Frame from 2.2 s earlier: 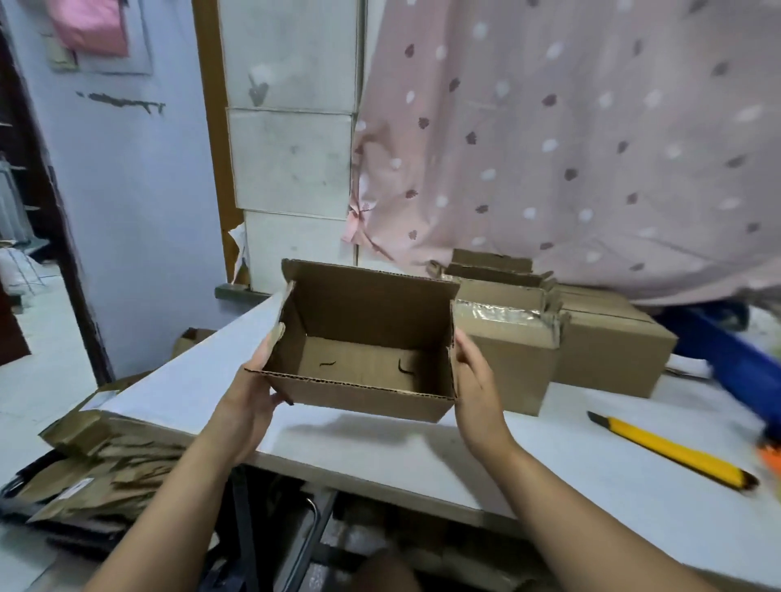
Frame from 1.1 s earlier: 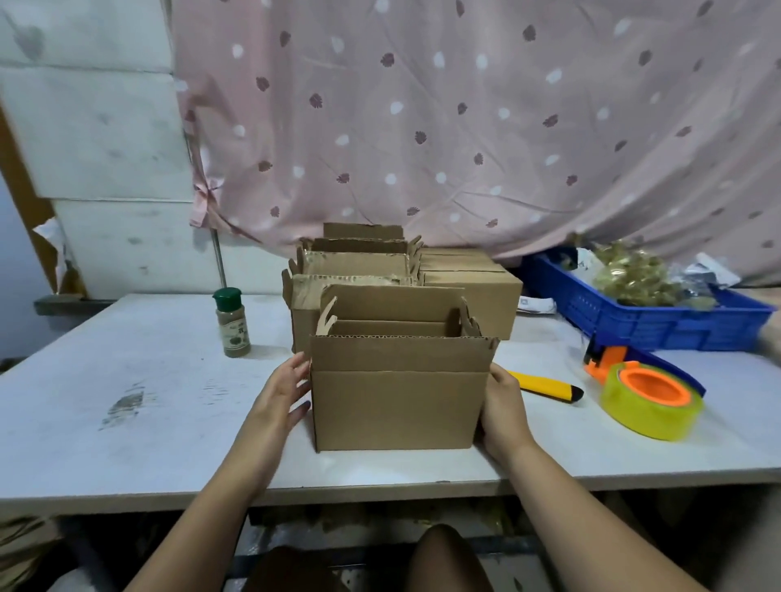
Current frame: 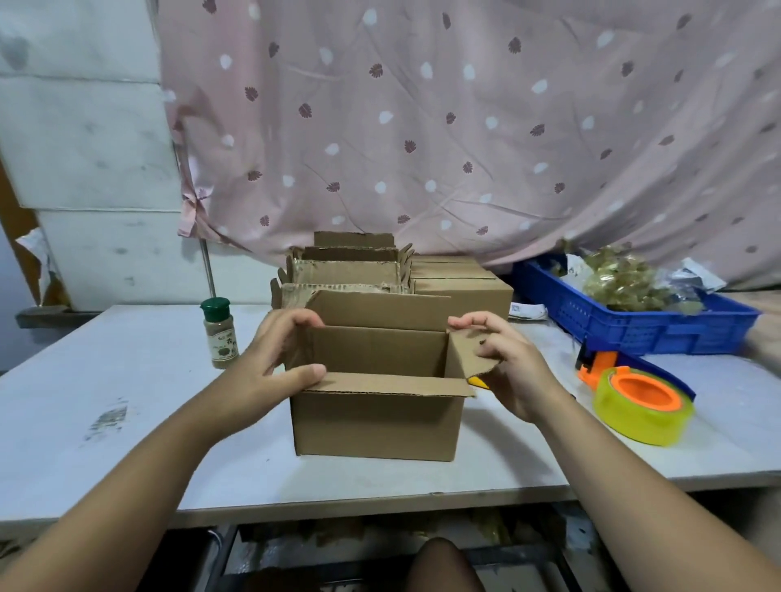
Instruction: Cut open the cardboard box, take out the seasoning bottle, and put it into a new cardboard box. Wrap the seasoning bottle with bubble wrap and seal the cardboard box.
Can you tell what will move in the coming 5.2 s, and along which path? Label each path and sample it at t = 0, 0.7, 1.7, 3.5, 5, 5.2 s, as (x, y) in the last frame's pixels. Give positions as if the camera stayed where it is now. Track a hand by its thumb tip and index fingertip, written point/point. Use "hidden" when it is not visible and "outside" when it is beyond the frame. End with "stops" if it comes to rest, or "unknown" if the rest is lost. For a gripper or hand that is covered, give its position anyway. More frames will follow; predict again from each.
open cardboard box with notched flaps: (378, 385) (375, 391) (404, 411) (362, 387) (372, 394) (369, 392)
seasoning bottle with green cap: (220, 333) (220, 333) (220, 333) (227, 312) hidden hidden
left hand: (323, 369)/(331, 329) (290, 397)/(284, 359) (365, 415)/(332, 418) (237, 323)/(227, 310) (368, 385)/(370, 381) (432, 353)/(432, 339)
right hand: (479, 356)/(455, 331) (463, 364)/(433, 334) (450, 376)/(440, 356) (431, 376)/(430, 370) (434, 367)/(419, 362) (430, 358)/(416, 354)

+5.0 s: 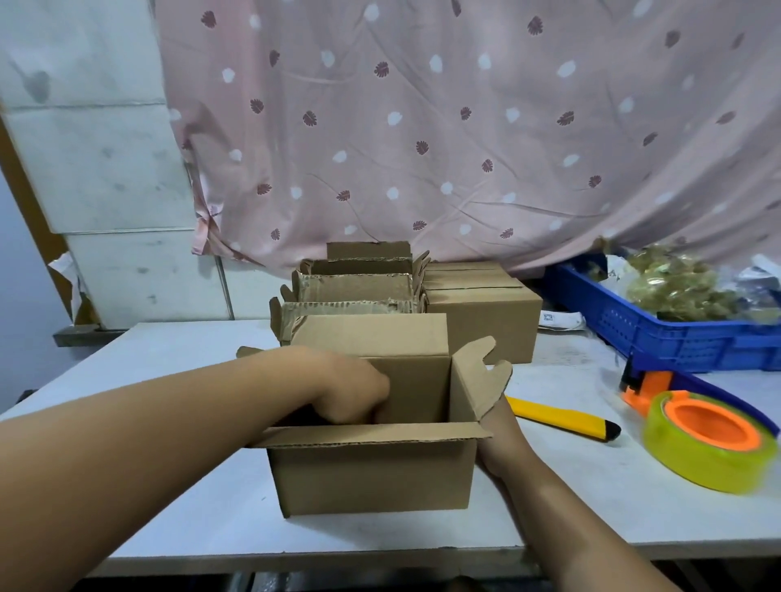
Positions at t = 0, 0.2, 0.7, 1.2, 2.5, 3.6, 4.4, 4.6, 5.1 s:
bubble wrap sheet: hidden hidden hidden hidden outside (550, 259) (490, 283) (490, 282) (473, 265)
bubble wrap sheet: hidden hidden hidden hidden hidden (649, 148) (544, 427) stops
left hand: (372, 416)/(376, 409) (438, 384)/(440, 365) (674, 311)/(703, 302) (633, 400)/(642, 386) (698, 349)/(683, 325) (476, 187)/(497, 188) (472, 221)/(477, 222) (477, 211)/(475, 218) (429, 230)/(429, 190)
right hand: (449, 392)/(431, 387) (444, 382)/(428, 378) (671, 364)/(661, 352) outside outside (642, 215)/(669, 211) (566, 377)/(597, 345) (581, 289)/(551, 318) (520, 256)/(527, 240)

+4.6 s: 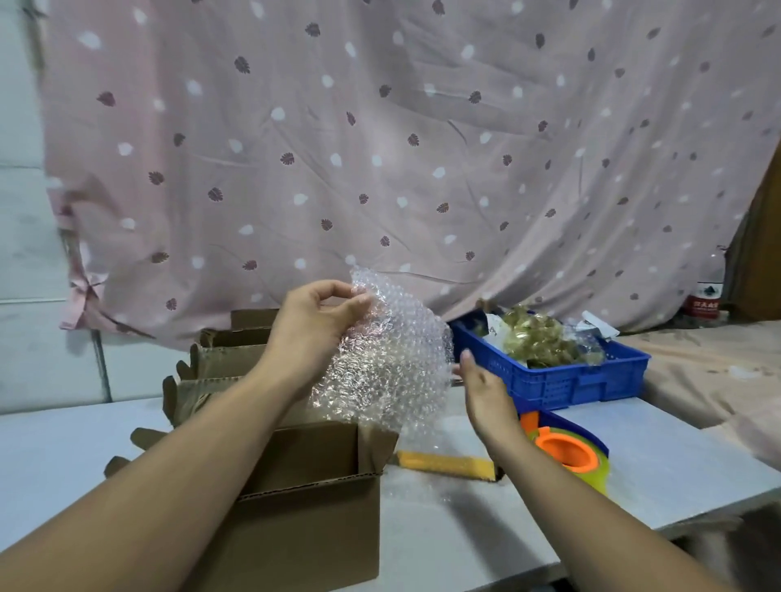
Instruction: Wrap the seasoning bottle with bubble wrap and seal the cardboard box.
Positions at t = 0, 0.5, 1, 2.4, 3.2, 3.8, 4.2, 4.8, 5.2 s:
bubble wrap sheet: (384, 352) (370, 336) (366, 323) (297, 367) (288, 404) (266, 488) (269, 494) (276, 498) (276, 502)
left hand: (371, 292)/(369, 298) (331, 308)/(329, 274) (306, 305)/(305, 296) (252, 371)/(241, 351) (252, 413)/(247, 364) (223, 478)/(210, 485) (216, 504)/(219, 515) (198, 510)/(220, 510) (218, 500)/(228, 503)
right hand: (460, 350)/(441, 376) (408, 328)/(413, 314) (414, 311)/(410, 297) (330, 363)/(329, 336) (318, 414)/(330, 376) (302, 458)/(297, 468) (304, 473)/(300, 479) (310, 475)/(279, 502) (314, 484)/(296, 498)

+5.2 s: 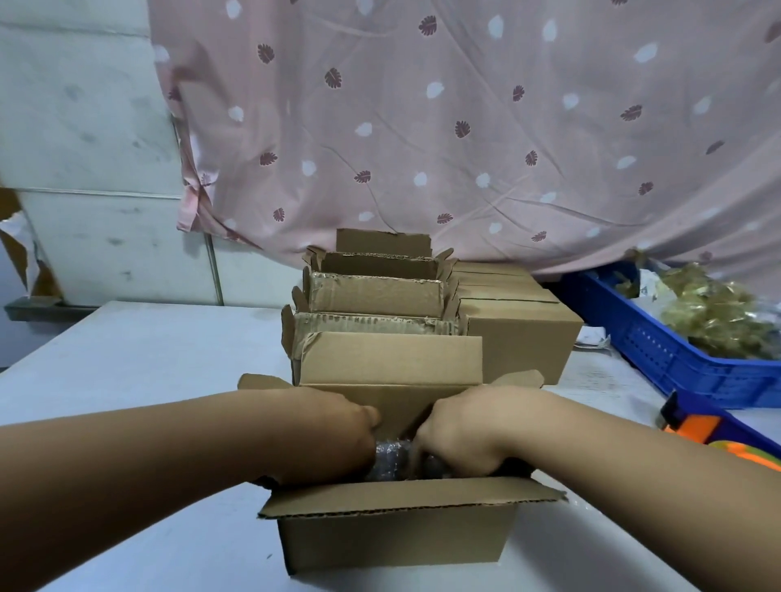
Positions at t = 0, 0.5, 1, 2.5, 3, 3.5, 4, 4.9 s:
bubble wrap sheet: (392, 459) (390, 463) (412, 471) (399, 444) (408, 438) stops
left hand: (337, 451)/(344, 452) (357, 463)/(359, 462) (368, 471)/(371, 464) (360, 454)/(355, 482) (552, 362)/(562, 371) outside (671, 478)/(684, 444) outside/(774, 408)

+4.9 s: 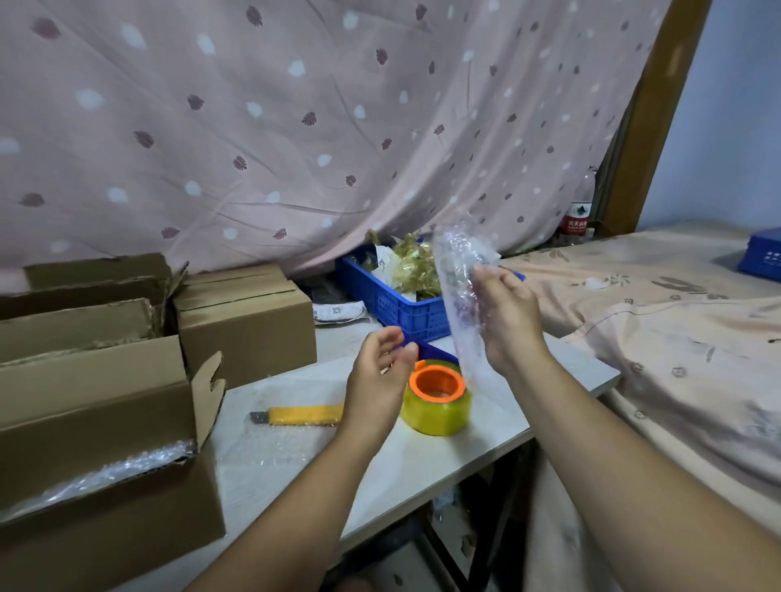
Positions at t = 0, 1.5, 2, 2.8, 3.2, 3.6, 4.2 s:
bubble wrap sheet: (281, 430) (296, 453) (321, 448) (311, 476) (298, 323) (121, 287) outside
bubble wrap sheet: (464, 299) (372, 433) (397, 466) (389, 469) (310, 364) (188, 330) outside
left hand: (414, 341)/(406, 327) (258, 431)/(271, 424) (286, 426)/(276, 417) (293, 404)/(298, 356) (269, 294)/(269, 256) (81, 303)/(76, 285) outside
right hand: (469, 270)/(476, 274) (356, 400)/(376, 429) (386, 439)/(403, 456) (370, 444)/(403, 417) (336, 389)/(349, 345) (274, 292)/(258, 283) (40, 271)/(71, 272)

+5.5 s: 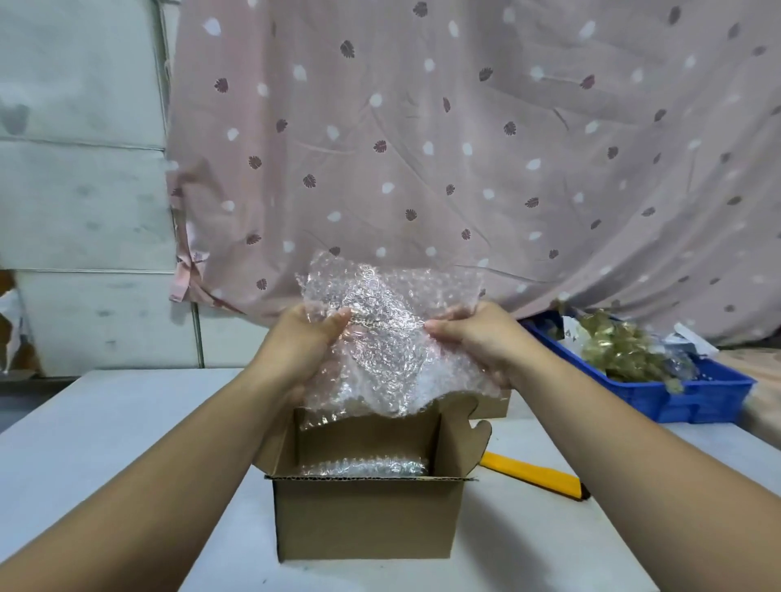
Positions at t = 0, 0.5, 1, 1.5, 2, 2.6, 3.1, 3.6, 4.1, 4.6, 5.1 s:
bubble wrap sheet: (384, 330) (369, 289) (362, 317) (364, 331) (323, 307) (344, 338) (358, 463) (364, 487) (401, 488) (354, 486) (354, 482)
bubble wrap sheet: (384, 352) (383, 318) (372, 334) (371, 346) (332, 318) (353, 348) (365, 466) (372, 489) (409, 489) (354, 486) (354, 482)
left hand: (351, 305)/(342, 311) (387, 276)/(369, 277) (358, 296)/(370, 300) (368, 310)/(370, 301) (327, 305)/(357, 300) (352, 317)/(356, 297) (332, 463)/(358, 447) (332, 482)/(328, 491) (342, 488)/(333, 499) (322, 486)/(339, 505) (322, 480)/(324, 506)
right hand: (420, 328)/(427, 328) (381, 303)/(395, 271) (392, 295)/(387, 283) (378, 311)/(376, 279) (357, 345)/(331, 316) (349, 356)/(357, 340) (376, 478)/(372, 445) (391, 509)/(375, 501) (345, 492)/(367, 508) (370, 509)/(363, 517) (386, 507)/(366, 508)

